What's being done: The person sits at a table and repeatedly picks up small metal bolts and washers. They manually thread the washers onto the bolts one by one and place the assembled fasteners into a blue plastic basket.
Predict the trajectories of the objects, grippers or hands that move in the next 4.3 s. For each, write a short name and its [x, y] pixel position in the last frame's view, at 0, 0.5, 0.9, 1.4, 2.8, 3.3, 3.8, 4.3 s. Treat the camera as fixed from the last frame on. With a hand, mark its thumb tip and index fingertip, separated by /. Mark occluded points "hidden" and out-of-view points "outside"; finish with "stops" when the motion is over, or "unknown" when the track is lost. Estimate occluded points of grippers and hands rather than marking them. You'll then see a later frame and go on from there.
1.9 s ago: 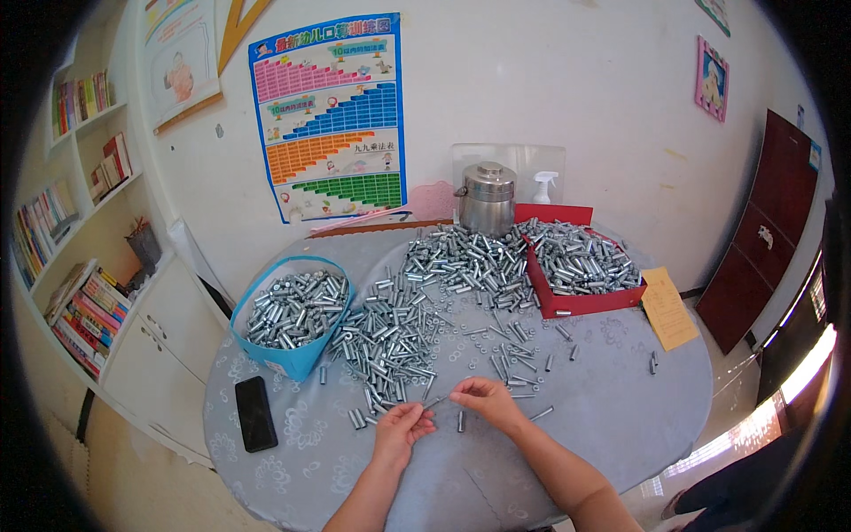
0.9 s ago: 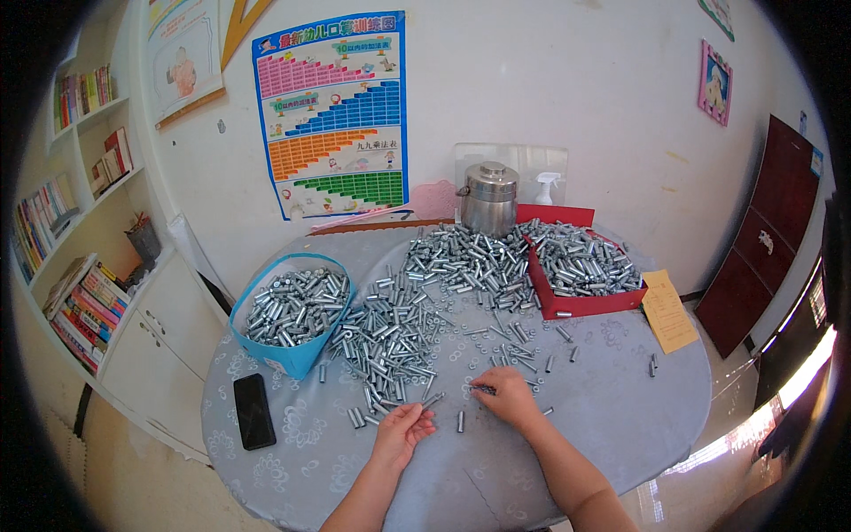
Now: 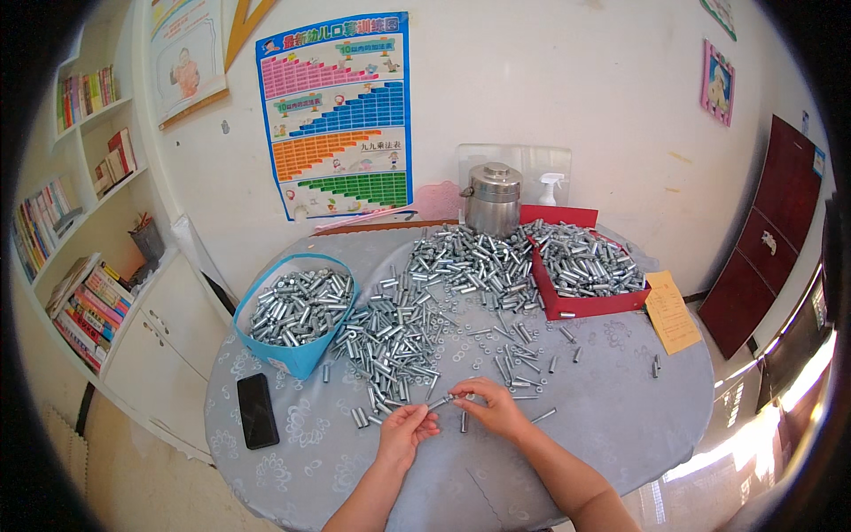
metal bolt sleeve: [464, 422] [464, 422] [464, 422] [464, 422] [458, 426] [458, 422] [450, 411] [445, 412]
metal expansion bolt: hidden hidden hidden hidden [429, 388] [432, 380] [409, 397] [421, 407]
left hand: [421, 409]/[425, 408] [419, 408]/[422, 411] [419, 407]/[422, 410] [413, 405]/[416, 406] [349, 381]/[347, 375] [434, 385]/[427, 384] [402, 392]/[399, 387] [418, 407]/[410, 397]
right hand: [458, 403]/[456, 391] [456, 404]/[456, 394] [461, 392]/[456, 402] [458, 396]/[447, 396] [460, 426]/[452, 417] [465, 426]/[455, 415] [458, 419]/[450, 407] [450, 419]/[443, 407]

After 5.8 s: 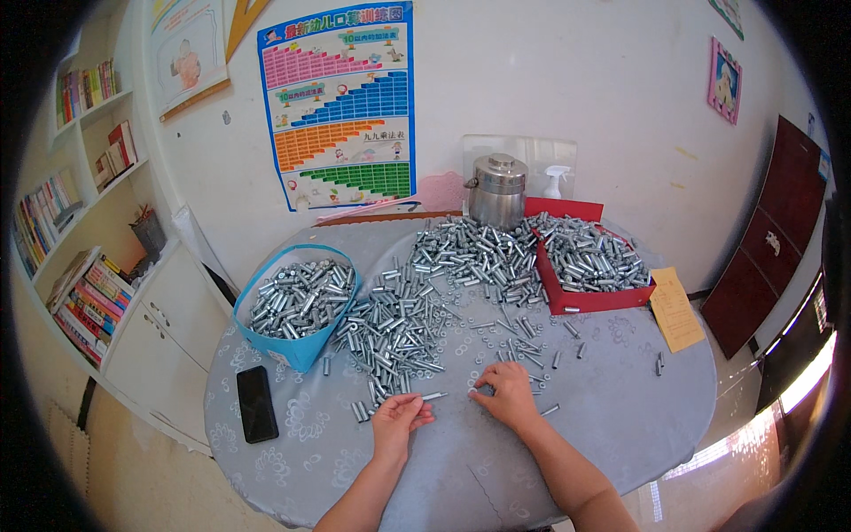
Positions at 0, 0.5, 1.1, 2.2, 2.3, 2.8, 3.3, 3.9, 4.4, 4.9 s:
metal expansion bolt: [431, 396] [438, 400] [439, 402] [445, 402] [442, 399] [405, 383] [399, 383] [404, 385] [426, 390] [428, 391]
left hand: [416, 400]/[419, 397] [421, 403]/[424, 401] [422, 405]/[427, 406] [433, 409]/[438, 404] [428, 407]/[433, 401] [396, 392]/[399, 387] [391, 390]/[394, 385] [397, 391]/[400, 387] [415, 400]/[419, 395] [414, 400]/[421, 396]
right hand: [478, 394]/[482, 386] [461, 394]/[461, 394] [459, 396]/[454, 391] [455, 398]/[444, 392] [456, 396]/[446, 391] [427, 373]/[426, 360] [462, 368]/[461, 363] [434, 367]/[438, 364] [444, 386]/[443, 380] [454, 374]/[449, 370]

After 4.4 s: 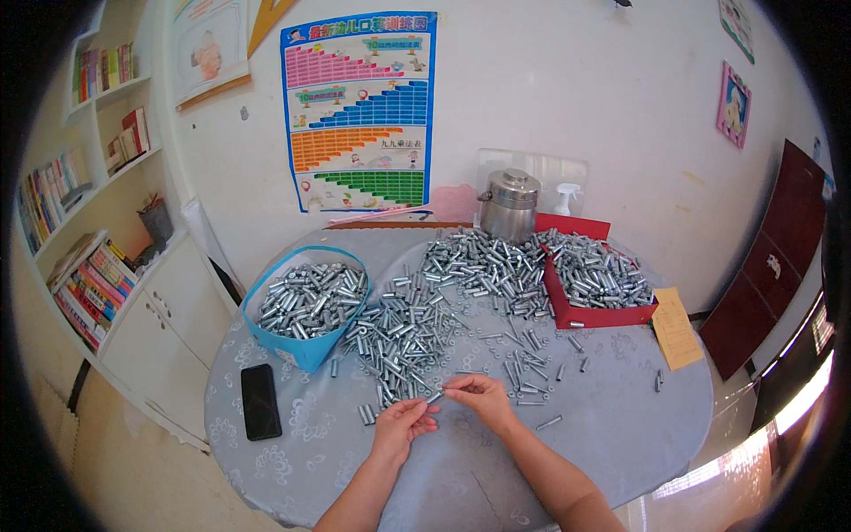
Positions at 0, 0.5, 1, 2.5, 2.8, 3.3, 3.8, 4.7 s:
metal expansion bolt: [433, 396] [435, 398] [430, 396] [433, 397] [430, 399] [433, 400] [401, 386] hidden
left hand: [422, 405]/[425, 401] [421, 405]/[427, 402] [414, 402]/[423, 402] [417, 401]/[424, 405] [416, 401]/[422, 405] [420, 402]/[425, 405] [391, 393]/[391, 390] [359, 355]/[355, 345]
right hand: [451, 393]/[450, 387] [461, 381]/[456, 378] [463, 399]/[466, 391] [461, 383]/[450, 392] [459, 383]/[446, 394] [452, 392]/[443, 395] [491, 373]/[492, 372] [477, 384]/[480, 379]

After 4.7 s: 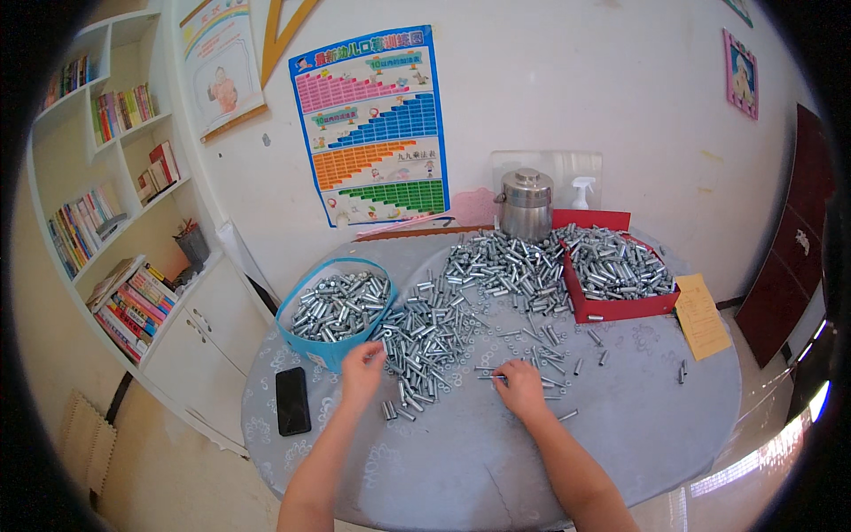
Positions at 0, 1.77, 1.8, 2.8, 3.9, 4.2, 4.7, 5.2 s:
metal expansion bolt: [489, 378] [454, 402] [453, 402] [402, 388] [445, 403] [425, 392] [424, 391] [435, 395]
left hand: [383, 356]/[380, 346] [452, 417]/[446, 391] [453, 417]/[445, 390] [407, 390]/[403, 381] [431, 406]/[436, 405] [414, 396]/[416, 395] [413, 396]/[416, 395] [421, 399]/[424, 399]
right hand: [497, 380]/[499, 375] [465, 400]/[460, 392] [464, 400]/[460, 391] [438, 409]/[441, 401] [460, 403]/[459, 393] [478, 386]/[477, 379] [459, 371]/[462, 366] [453, 384]/[448, 380]

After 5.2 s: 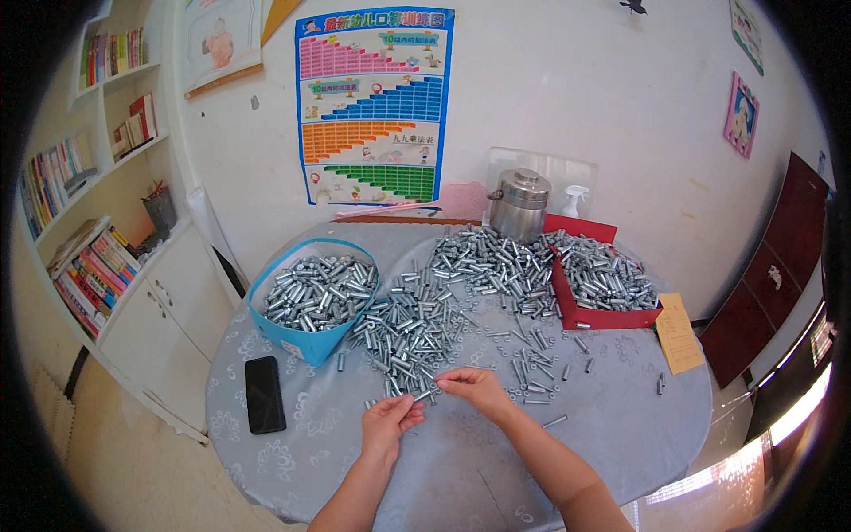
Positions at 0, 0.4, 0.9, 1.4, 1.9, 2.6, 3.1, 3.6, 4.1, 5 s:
metal expansion bolt: [423, 395] [415, 392] [381, 379] [403, 388] [425, 395] [420, 391] [424, 398] [428, 399] [424, 398] [390, 380]
left hand: [408, 399]/[411, 399] [400, 396]/[406, 397] [367, 385]/[370, 385] [390, 389]/[393, 391] [406, 399]/[411, 400] [401, 395]/[405, 397] [408, 398]/[411, 401] [411, 400]/[414, 401] [408, 398]/[411, 400] [377, 385]/[378, 385]
right hand: [443, 385]/[437, 379] [441, 385]/[435, 383] [414, 413]/[413, 404] [435, 387]/[435, 383] [440, 382]/[435, 382] [441, 392]/[446, 383] [446, 400]/[445, 388] [448, 392]/[447, 394] [453, 391]/[445, 402] [441, 404]/[436, 397]

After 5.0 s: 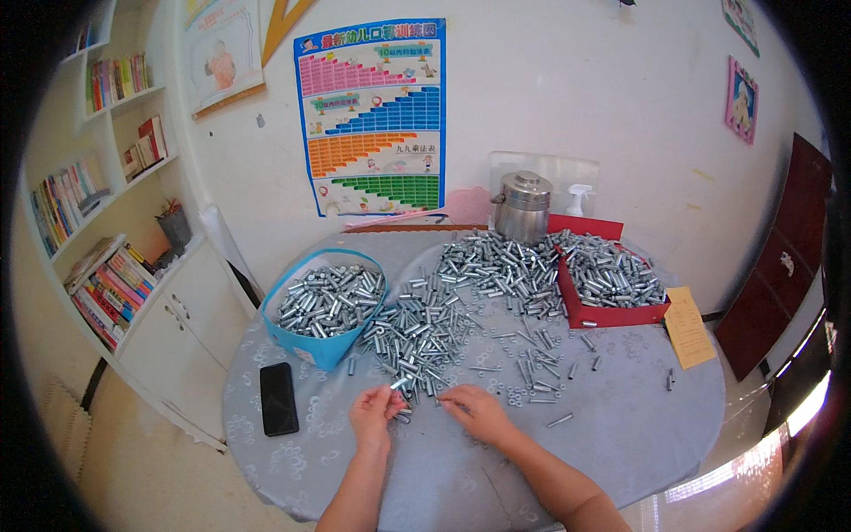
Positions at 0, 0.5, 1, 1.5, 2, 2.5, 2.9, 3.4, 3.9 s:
metal expansion bolt: [398, 383] [325, 315] hidden hidden hidden hidden hidden hidden hidden
metal expansion bolt: hidden hidden [455, 401] [448, 393] [440, 397] [444, 399] [420, 410] stops
metal bolt sleeve: hidden [400, 417] [400, 417] [403, 411] [414, 389] [423, 407] hidden hidden hidden
left hand: [385, 388]/[386, 388] [328, 320]/[324, 314] [366, 384]/[363, 376] [401, 414]/[401, 409] [411, 390]/[413, 380] [430, 410]/[426, 404] [432, 413]/[423, 401] [418, 402]/[410, 390] [419, 402]/[413, 391]
right hand: [447, 405]/[443, 398] [445, 411]/[442, 400] [453, 406]/[456, 400] [458, 397]/[459, 386] [456, 396]/[457, 386] [458, 395]/[459, 385] [436, 417]/[431, 398] [497, 389]/[500, 384] [492, 394]/[497, 388]

